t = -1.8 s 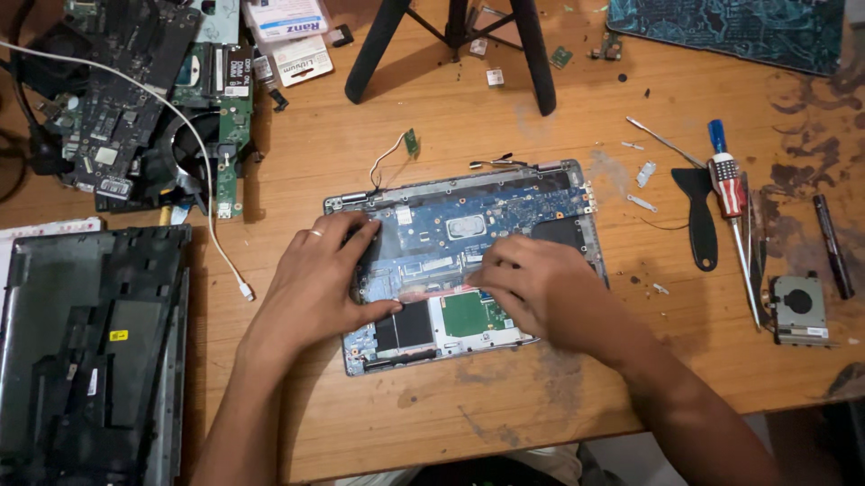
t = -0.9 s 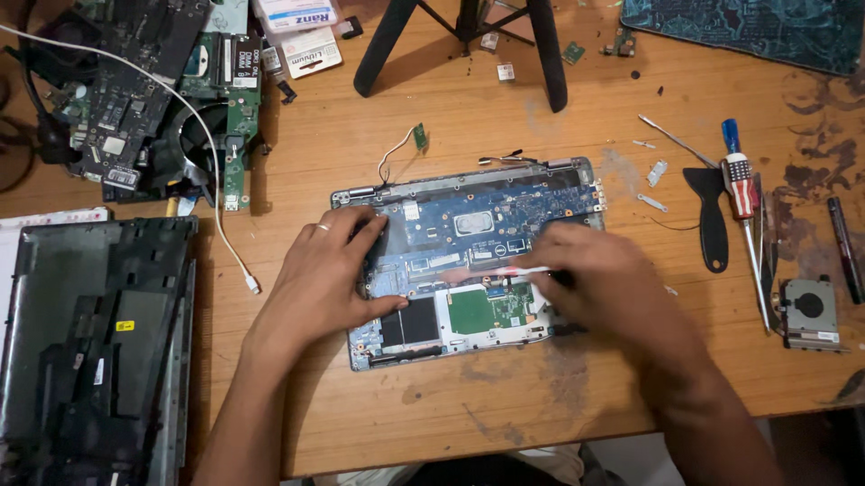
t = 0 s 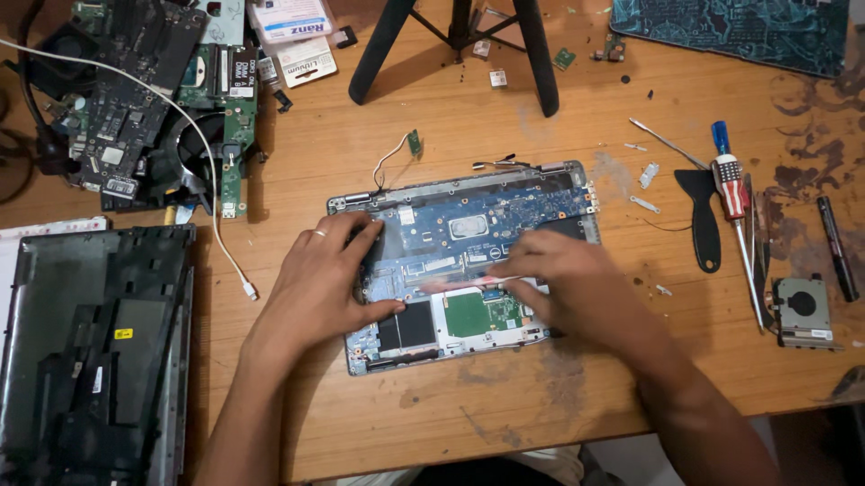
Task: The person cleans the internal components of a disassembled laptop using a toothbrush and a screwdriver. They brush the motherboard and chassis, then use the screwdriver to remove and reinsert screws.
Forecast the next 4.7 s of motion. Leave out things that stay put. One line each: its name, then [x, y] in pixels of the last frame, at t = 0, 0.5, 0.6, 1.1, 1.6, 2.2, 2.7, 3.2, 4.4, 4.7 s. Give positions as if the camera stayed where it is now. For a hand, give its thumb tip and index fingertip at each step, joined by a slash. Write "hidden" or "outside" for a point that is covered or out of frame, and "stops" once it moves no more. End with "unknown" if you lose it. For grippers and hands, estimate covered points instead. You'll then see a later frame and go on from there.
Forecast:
pink and white toothbrush: [492, 281] [500, 279] [477, 284] [486, 282] [498, 278] [493, 280] [516, 269] [496, 271] [507, 256] [509, 273]
left hand: [397, 312]/[374, 225] [397, 312]/[373, 225] [395, 312]/[374, 224] [395, 314]/[374, 224] [396, 313]/[373, 225] [397, 311]/[374, 224] [397, 312]/[374, 224] [396, 311]/[374, 223] [418, 292]/[375, 228] [414, 291]/[374, 229]
right hand: [502, 285]/[489, 273] [514, 288]/[496, 271] [490, 291]/[478, 279] [501, 289]/[483, 274] [510, 285]/[497, 269] [504, 289]/[488, 273] [532, 279]/[519, 262] [505, 280]/[488, 266] [526, 266]/[507, 247] [522, 282]/[513, 266]

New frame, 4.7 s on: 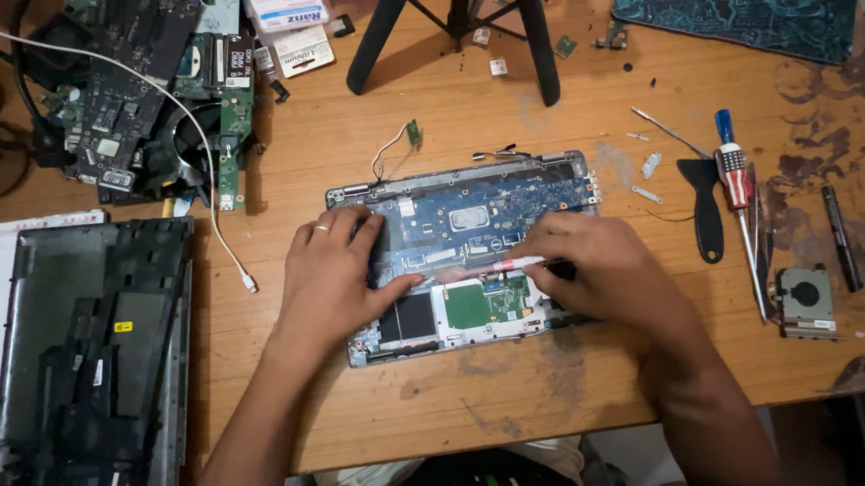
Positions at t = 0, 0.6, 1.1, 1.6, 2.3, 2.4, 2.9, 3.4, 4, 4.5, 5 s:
pink and white toothbrush: [511, 265] [491, 272] [498, 256] [478, 284] [495, 248] [495, 256] [484, 288] [485, 281] [485, 277] [485, 287] [483, 276]
left hand: [415, 282]/[375, 220] [398, 277]/[376, 221] [397, 277]/[375, 220] [397, 277]/[376, 221] [413, 292]/[375, 217] [412, 284]/[376, 216] stops
right hand: [524, 274]/[515, 258] [503, 282]/[490, 265] [516, 268]/[495, 249] [492, 293]/[469, 277] [513, 260]/[501, 241] [514, 269]/[498, 251] [503, 292]/[486, 279] [501, 288]/[481, 275] [504, 287]/[484, 272] [504, 294]/[484, 279] [506, 285]/[493, 273]

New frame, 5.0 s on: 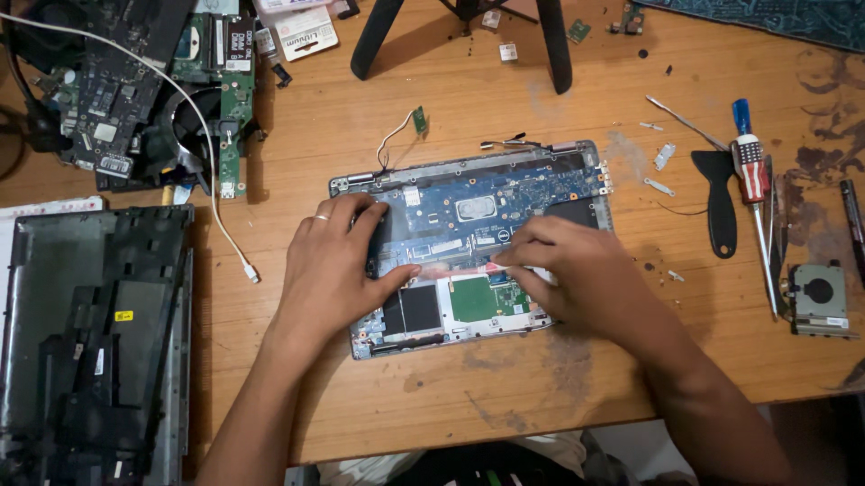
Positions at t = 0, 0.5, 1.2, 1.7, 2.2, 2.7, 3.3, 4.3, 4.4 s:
pink and white toothbrush: [487, 267] [489, 272] [496, 262] [487, 261] [525, 239] [521, 247] [519, 247] [518, 258] [512, 265]
left hand: [412, 273]/[380, 206] [412, 272]/[377, 206] [410, 274]/[377, 207] [403, 285]/[379, 208] [441, 277]/[406, 213] [443, 284]/[407, 219] [440, 276]/[407, 221] [421, 254]/[403, 228] [418, 253]/[402, 227]
right hand: [510, 277]/[497, 264] [511, 283]/[492, 268] [517, 275]/[499, 259] [509, 268]/[490, 252] [541, 254]/[525, 228] [540, 260]/[525, 240] [540, 262]/[524, 240] [533, 272]/[516, 251] [528, 278]/[513, 257]

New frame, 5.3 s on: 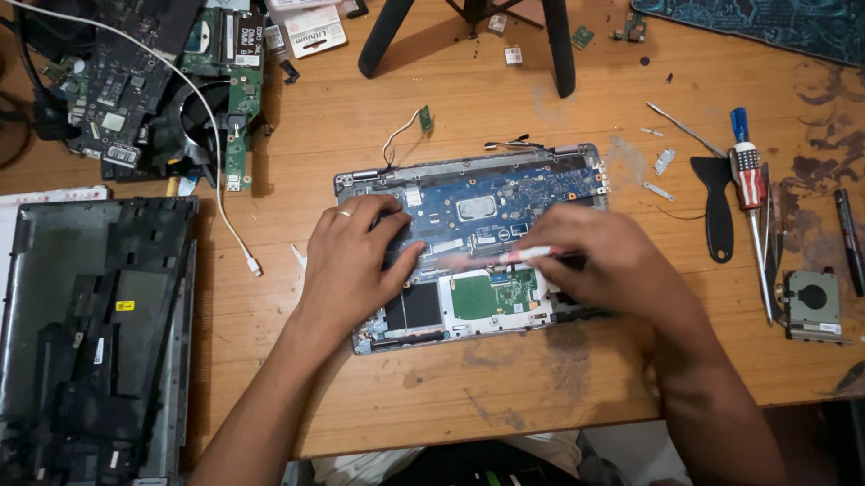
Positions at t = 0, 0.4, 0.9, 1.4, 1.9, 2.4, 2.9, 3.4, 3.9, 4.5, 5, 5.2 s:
pink and white toothbrush: [511, 257] [509, 268] [509, 248] [547, 211] [583, 243] [613, 174] [597, 172] [667, 166] [650, 182] [645, 161] [612, 179] [635, 181]
left hand: [419, 250]/[405, 223] [419, 249]/[405, 222] [415, 245]/[402, 220] [355, 205]/[350, 198] [363, 211]/[356, 203] [373, 214]/[359, 201] [417, 305]/[391, 192] [413, 266]/[383, 202] [405, 297]/[384, 206] stops
right hand: [523, 268]/[511, 251] [522, 279]/[505, 259] [526, 262]/[510, 240] [572, 224]/[559, 203] [610, 251]/[590, 234] [643, 193]/[627, 163] [622, 187]/[612, 164] [688, 186]/[684, 158] [671, 198]/[663, 171] [659, 180]/[658, 156] [629, 193]/[623, 174] [658, 196]/[651, 173]

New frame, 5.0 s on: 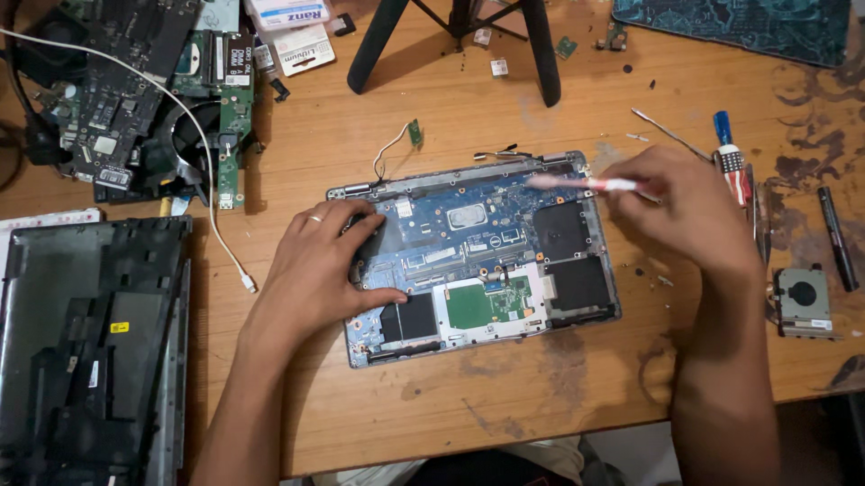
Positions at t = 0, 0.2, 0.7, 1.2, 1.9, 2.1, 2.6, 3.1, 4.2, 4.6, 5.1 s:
pink and white toothbrush: [599, 184] [621, 185] [618, 201] [650, 156] [441, 279] [426, 305] [415, 326] [419, 307] [441, 264] [447, 253] [443, 284]
left hand: [401, 306]/[378, 219] [401, 306]/[378, 220] [401, 305]/[379, 220] [391, 251]/[365, 210] [346, 228]/[335, 219] [346, 231]/[335, 227] [347, 231]/[333, 227] [346, 231]/[334, 227] [331, 235]/[335, 228] stops
right hand: [615, 197]/[609, 179] [644, 199]/[637, 177] [639, 216]/[624, 189] [664, 173]/[665, 150] [478, 289]/[450, 271] [463, 311]/[434, 297] [454, 326]/[420, 316] [462, 312]/[429, 300] [479, 277]/[453, 259] [480, 269]/[457, 247] [481, 288]/[453, 276]

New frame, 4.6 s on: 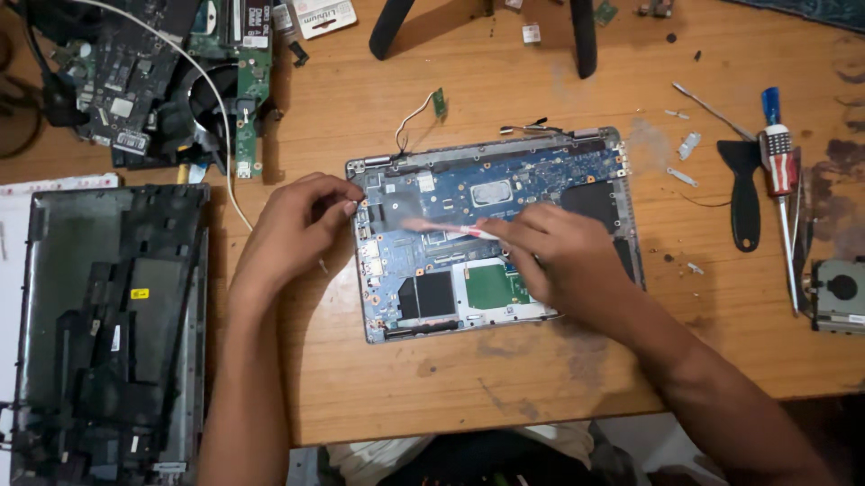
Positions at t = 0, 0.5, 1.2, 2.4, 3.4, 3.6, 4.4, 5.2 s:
pink and white toothbrush: [473, 231] [474, 260] [493, 231] [770, 125] [812, 193] stops
blue laptop motherboard: [489, 204] [489, 204] [489, 204] [489, 204] [489, 178] [501, 197] [628, 110] [611, 123]
left hand: [351, 208]/[356, 197] [349, 207]/[354, 198] [351, 192]/[349, 188] [442, 272]/[433, 186] [437, 259]/[399, 167] [453, 276]/[422, 180] [360, 192]/[360, 194] [489, 294]/[442, 223]
right hand: [506, 248]/[484, 225] [506, 269]/[478, 255] [522, 246]/[499, 226] [668, 143]/[684, 119] [640, 170]/[600, 154] [579, 199]/[566, 193] [703, 126]/[683, 138] [687, 134]/[671, 150]

